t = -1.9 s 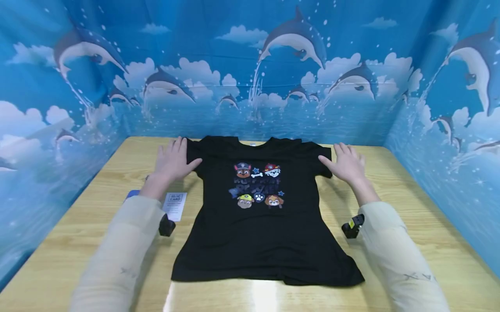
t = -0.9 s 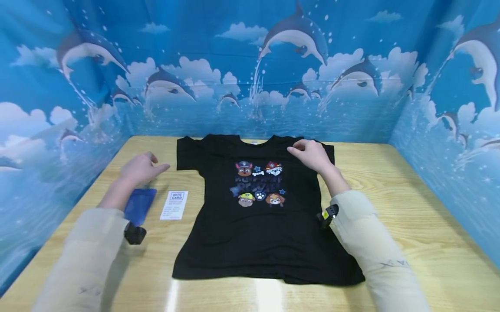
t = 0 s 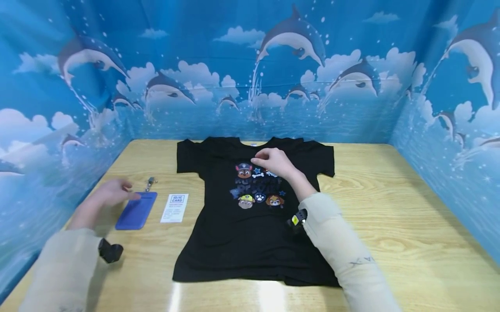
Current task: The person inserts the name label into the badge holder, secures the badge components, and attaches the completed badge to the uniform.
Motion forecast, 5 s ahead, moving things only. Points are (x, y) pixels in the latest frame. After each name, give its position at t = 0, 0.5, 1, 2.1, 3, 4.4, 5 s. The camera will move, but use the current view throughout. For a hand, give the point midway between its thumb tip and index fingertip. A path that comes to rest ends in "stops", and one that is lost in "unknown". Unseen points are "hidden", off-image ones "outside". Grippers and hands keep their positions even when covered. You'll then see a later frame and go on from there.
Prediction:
blue badge holder with metal clip: (137, 211) (137, 211) (137, 211) (132, 214) (130, 211) (167, 190) (177, 184)
left hand: (135, 190) (136, 194) (138, 198) (136, 199) (134, 193) (163, 170) (176, 165)
right hand: (253, 159) (237, 164) (224, 169) (197, 183) (186, 185) (181, 174) (192, 169)

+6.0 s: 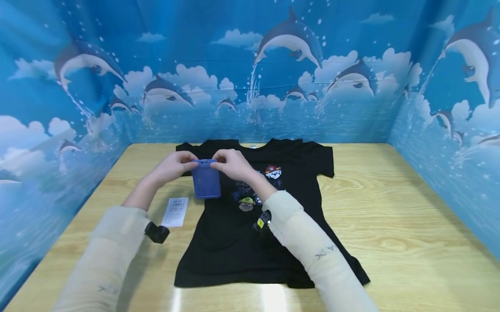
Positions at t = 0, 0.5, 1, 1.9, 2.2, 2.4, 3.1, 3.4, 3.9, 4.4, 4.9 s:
blue badge holder with metal clip: (206, 179) (218, 176) (231, 176) (255, 176) (259, 175) (263, 175) stops
left hand: (198, 163) (210, 159) (224, 158) (250, 158) (255, 158) (258, 158) (263, 154) stops
right hand: (210, 163) (222, 161) (236, 160) (261, 160) (267, 159) (269, 158) (270, 157) (270, 156) (269, 155) stops

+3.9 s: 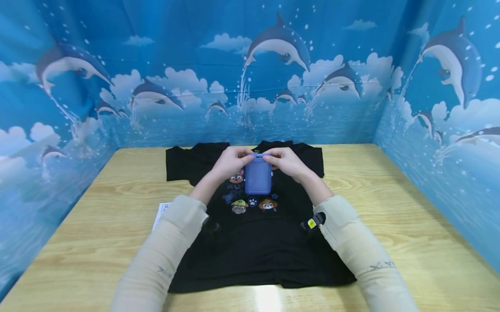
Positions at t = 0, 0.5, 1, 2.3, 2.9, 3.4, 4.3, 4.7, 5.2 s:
blue badge holder with metal clip: (258, 176) (257, 177) (257, 176) (251, 174) (250, 175) (249, 177) (249, 175) stops

